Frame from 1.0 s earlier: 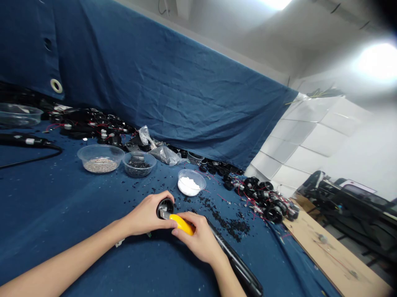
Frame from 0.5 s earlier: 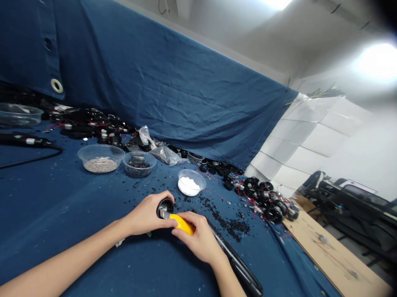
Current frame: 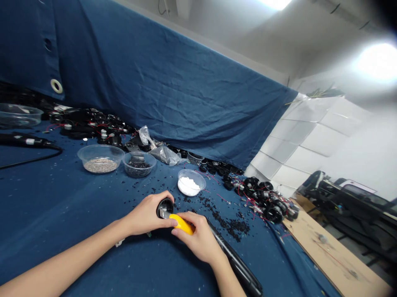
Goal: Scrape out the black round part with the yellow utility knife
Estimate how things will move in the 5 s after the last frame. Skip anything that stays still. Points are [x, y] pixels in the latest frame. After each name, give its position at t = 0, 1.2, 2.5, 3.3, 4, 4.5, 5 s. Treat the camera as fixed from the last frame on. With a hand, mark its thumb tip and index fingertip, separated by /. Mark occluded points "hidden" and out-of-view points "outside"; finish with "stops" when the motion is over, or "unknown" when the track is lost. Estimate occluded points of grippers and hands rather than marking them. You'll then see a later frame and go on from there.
yellow utility knife: [181, 223] [181, 223] [182, 222] [182, 221] [200, 218] [198, 219] [195, 224]
left hand: [176, 223]/[174, 207] [176, 222]/[174, 206] [176, 214]/[173, 204] [175, 212]/[173, 204] stops
right hand: [173, 231]/[171, 220] [173, 231]/[170, 220] [175, 227]/[172, 222] [175, 227]/[172, 219] [206, 202]/[195, 201] [197, 205]/[191, 204] [192, 207]/[188, 203]

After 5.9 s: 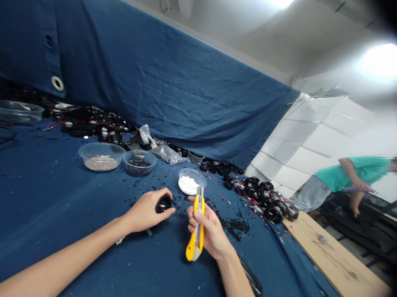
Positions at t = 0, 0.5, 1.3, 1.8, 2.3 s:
yellow utility knife: [197, 226] [197, 227] [196, 229] [199, 227] [190, 215]

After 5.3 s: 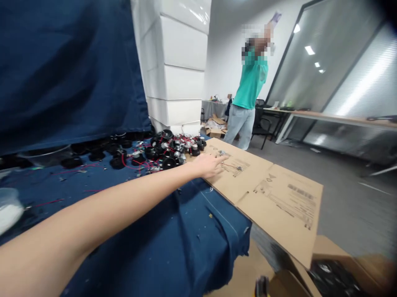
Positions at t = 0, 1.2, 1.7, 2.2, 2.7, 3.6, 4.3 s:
small silver motor with red wires: [222, 153] outside outside outside outside outside outside

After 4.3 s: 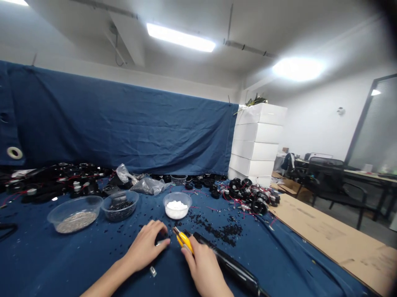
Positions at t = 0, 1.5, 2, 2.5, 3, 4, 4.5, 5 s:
yellow utility knife: [185, 243] [209, 250] [217, 232] [226, 254] stops
small silver motor with red wires: [163, 239] [160, 245] [160, 244] [163, 249] [164, 248] [161, 240] [174, 243] [163, 242]
left hand: [168, 239]/[167, 236] [161, 233]/[161, 232] [163, 236]/[163, 234] [170, 242]/[168, 238] [167, 238]/[168, 240] [164, 245]/[166, 240] [166, 249]/[168, 245] [166, 246]/[167, 241]
right hand: [187, 247]/[186, 246] [207, 234]/[203, 230] [223, 237]/[217, 215] [197, 239]/[195, 229] [169, 247]/[164, 251] [174, 241]/[173, 243] [170, 236]/[174, 238] [171, 236]/[174, 238]

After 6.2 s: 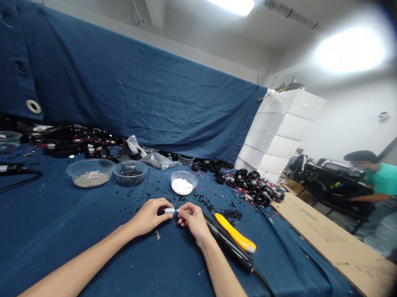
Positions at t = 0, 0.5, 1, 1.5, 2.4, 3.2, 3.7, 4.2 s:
right hand: [178, 210]/[180, 212] [180, 213]/[181, 213] [180, 215]/[182, 214] [179, 212]/[181, 212] [179, 210]/[180, 214] [175, 215]/[176, 220] stops

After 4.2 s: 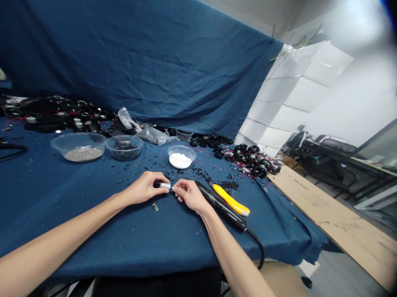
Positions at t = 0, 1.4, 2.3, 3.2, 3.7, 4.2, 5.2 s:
small silver motor with red wires: [166, 186] [169, 182] [171, 188] [171, 183] [169, 188] [171, 186] [175, 183]
left hand: [168, 190]/[170, 187] [171, 183]/[166, 189] [165, 193]/[173, 181] [165, 190]/[169, 182] [165, 191]/[168, 182] [166, 190]/[168, 187] [176, 185]/[173, 194]
right hand: [172, 189]/[173, 193] [170, 190]/[167, 187] [169, 187]/[173, 185] [168, 188]/[170, 188] [168, 187]/[171, 188] [168, 188]/[171, 188] [176, 174]/[175, 186]

